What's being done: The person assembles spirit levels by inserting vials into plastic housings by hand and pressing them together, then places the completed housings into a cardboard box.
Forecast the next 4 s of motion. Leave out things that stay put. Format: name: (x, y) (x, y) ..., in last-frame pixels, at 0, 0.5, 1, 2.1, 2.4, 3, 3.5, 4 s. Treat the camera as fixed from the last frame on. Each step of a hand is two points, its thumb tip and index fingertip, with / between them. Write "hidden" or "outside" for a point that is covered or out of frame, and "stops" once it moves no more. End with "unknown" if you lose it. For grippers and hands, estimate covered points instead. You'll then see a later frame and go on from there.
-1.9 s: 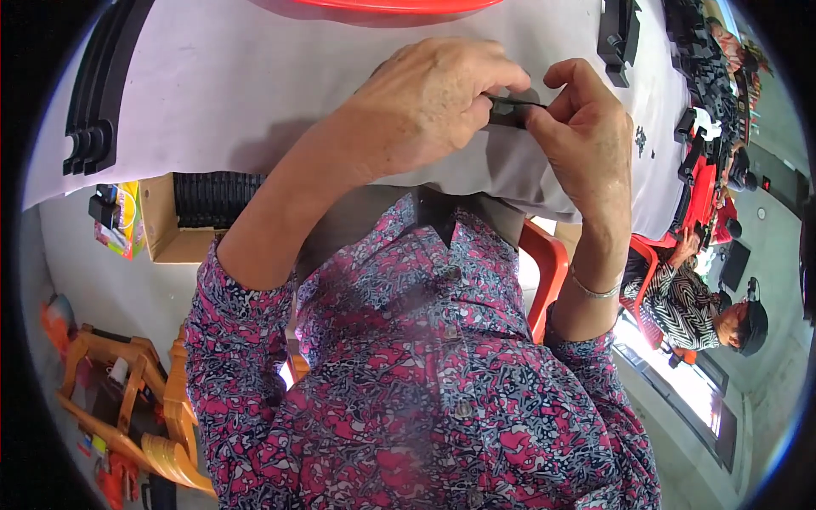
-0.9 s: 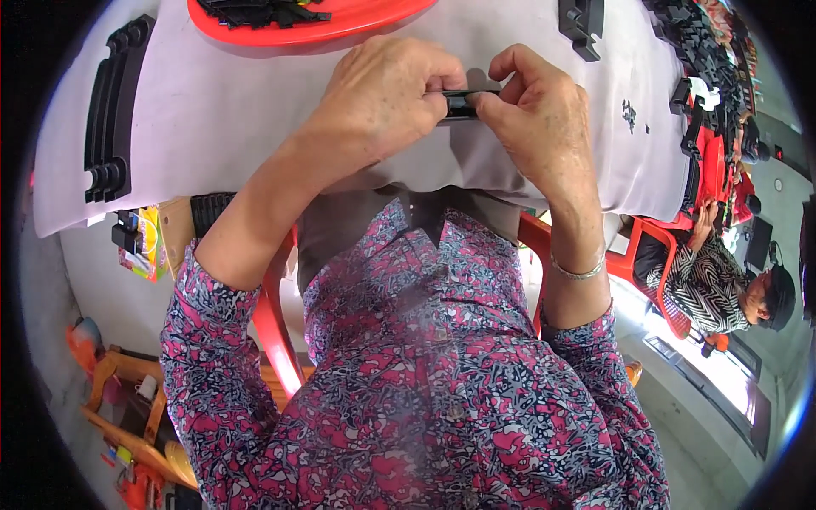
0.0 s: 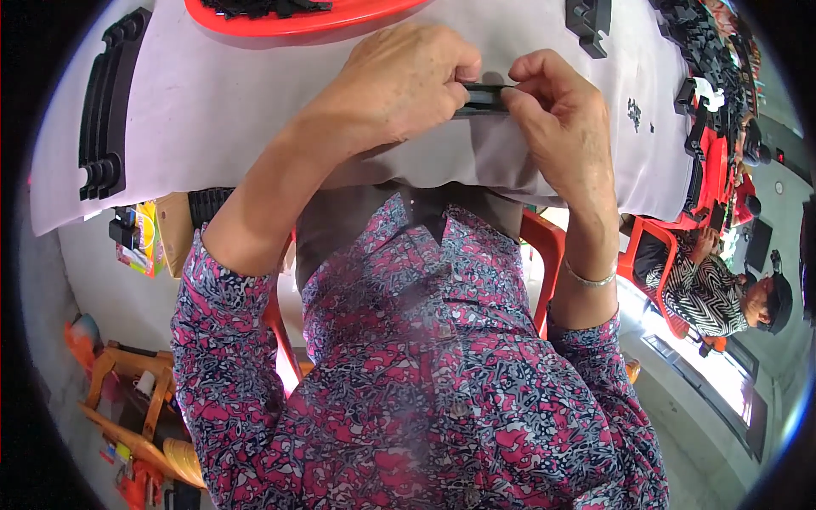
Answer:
black plastic spirit level housing: (467, 98) (467, 101) (465, 100) (450, 100) (449, 103) (449, 103) (445, 100) (454, 95)
left hand: (454, 86)/(452, 74) (452, 87)/(448, 77) (446, 88)/(443, 77) (432, 91)/(441, 86) (430, 95)/(445, 89) (430, 93)/(445, 86) (421, 83)/(439, 75) (439, 88)/(448, 82)
right hand: (510, 98)/(516, 83) (527, 120)/(527, 92) (485, 138)/(475, 112) (480, 130)/(463, 110) (516, 137)/(462, 105) (501, 137)/(467, 113) (500, 135)/(466, 109) (508, 137)/(475, 99)

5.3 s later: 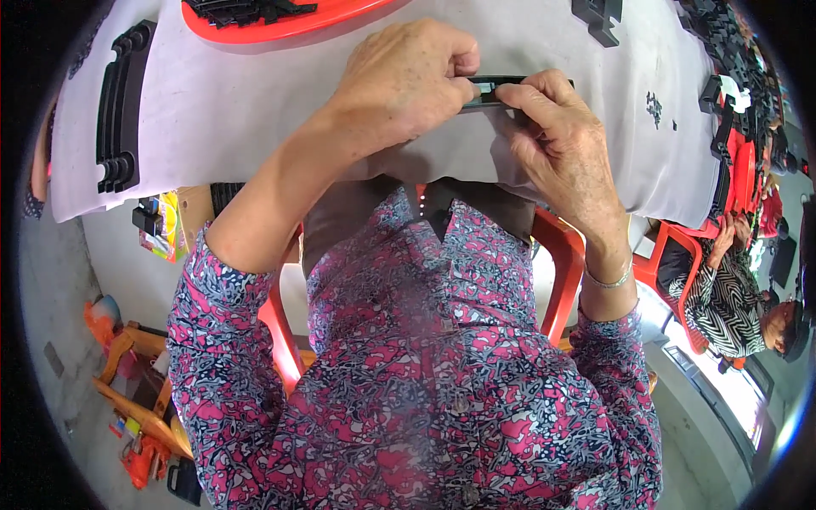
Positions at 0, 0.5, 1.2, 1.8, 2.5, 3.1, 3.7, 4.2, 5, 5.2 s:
right hand: (522, 130)/(502, 96) (524, 128)/(513, 92) (514, 133)/(498, 104) (505, 90)/(505, 85) (500, 88)/(508, 88) (500, 90)/(511, 91) (497, 87)/(512, 92) (489, 91)/(502, 92) stops

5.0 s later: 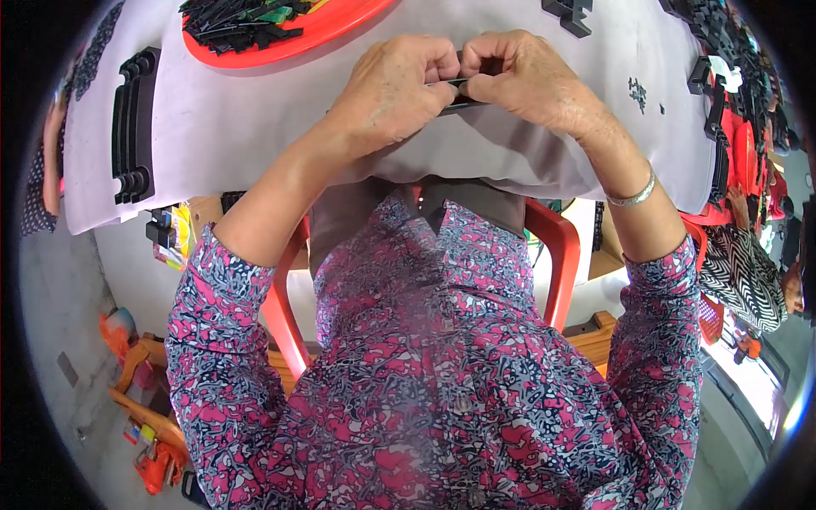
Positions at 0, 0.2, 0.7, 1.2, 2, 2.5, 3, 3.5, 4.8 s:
black plastic spirit level housing: (455, 93) (457, 91) (427, 94) (449, 98) (459, 95) (456, 104) (455, 94) (446, 83) (441, 82)
left hand: (450, 88)/(440, 83) (449, 84)/(445, 76) (426, 99)/(421, 89) (449, 92)/(442, 76) (450, 87)/(437, 85) (442, 102)/(437, 89) (444, 88)/(437, 85) (431, 81)/(437, 74) (425, 72)/(424, 63)
right hand: (469, 88)/(479, 87) (467, 86)/(477, 84) (446, 98)/(451, 93) (462, 89)/(454, 82) (478, 86)/(477, 86) (471, 94)/(476, 95) (457, 88)/(465, 90) (465, 76)/(481, 78) (501, 68)/(497, 65)

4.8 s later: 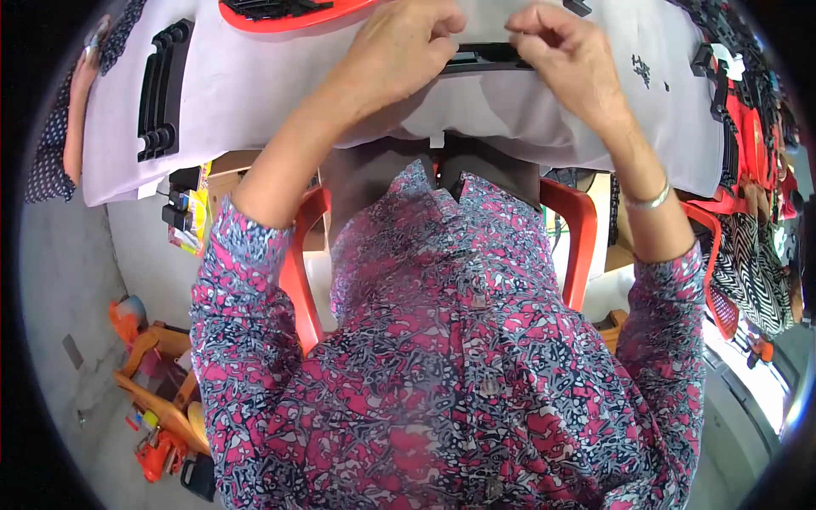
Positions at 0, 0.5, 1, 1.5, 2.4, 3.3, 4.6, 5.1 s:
black plastic spirit level housing: (462, 57) (457, 58) (453, 59) (424, 64) (423, 75) (150, 102) (154, 100) hidden
stack of black spirit level housings: (162, 89) (162, 89) (162, 89) (162, 89) (162, 89) (162, 89) (176, 79) (176, 126)
left hand: (447, 46)/(445, 39) (445, 74)/(446, 45) (434, 74)/(441, 36) (423, 82)/(425, 23) (429, 92)/(433, 50) (201, 115)/(176, 110) (179, 73)/(153, 67) (174, 60)/(157, 55)
right hand: (516, 46)/(513, 44) (491, 88)/(482, 60) (494, 84)/(484, 60) (469, 57)/(462, 56) (447, 97)/(451, 76) (474, 71)/(474, 66) (478, 76)/(476, 68) (478, 58)/(477, 55)

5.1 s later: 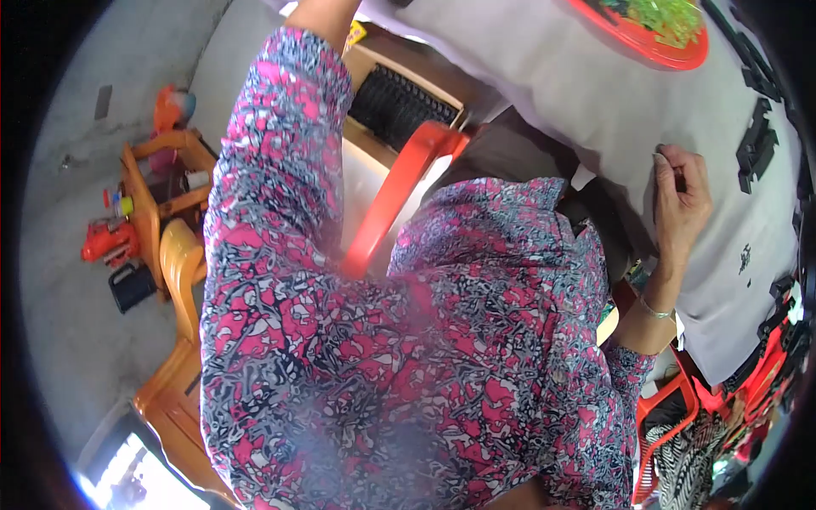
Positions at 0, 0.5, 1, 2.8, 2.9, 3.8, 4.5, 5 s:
stack of black spirit level housings: outside (357, 30) (327, 73) (416, 142) (416, 142) hidden hidden hidden
left hand: outside outside (327, 74)/(294, 60) (427, 161)/(416, 139) (426, 160)/(415, 139) (403, 158)/(406, 159) (446, 44)/(449, 21) (587, 206)/(576, 191)
right hand: (659, 155)/(660, 152) (668, 173)/(670, 170) (688, 185)/(691, 180) (569, 164)/(613, 113) (568, 163)/(612, 113) (508, 130)/(527, 87) (540, 189)/(563, 149) (598, 198)/(591, 183)

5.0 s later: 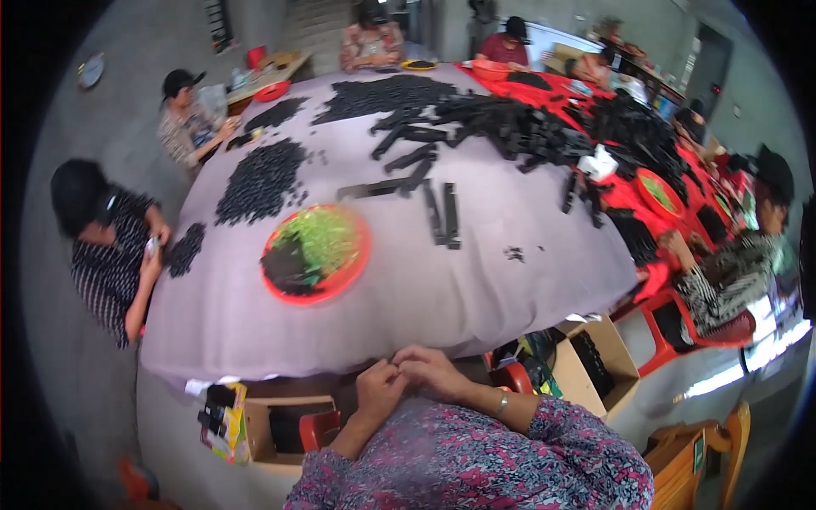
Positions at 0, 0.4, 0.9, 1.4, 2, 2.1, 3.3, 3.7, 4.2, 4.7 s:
left hand: (409, 373)/(398, 374) (400, 369)/(388, 376) (400, 371)/(393, 376) (405, 374)/(398, 379) (410, 379)/(404, 376) (412, 378)/(406, 375) (439, 395)/(436, 385) (441, 382)/(422, 365) (430, 378)/(422, 374) (408, 357)/(418, 375)
right hand: (402, 365)/(394, 363) (391, 369)/(385, 366) (394, 372)/(388, 366) (399, 367)/(391, 358) (401, 373)/(392, 366) (402, 370)/(395, 365) (404, 378)/(390, 378) (408, 362)/(398, 373) (402, 371)/(401, 380) (403, 373)/(404, 384)

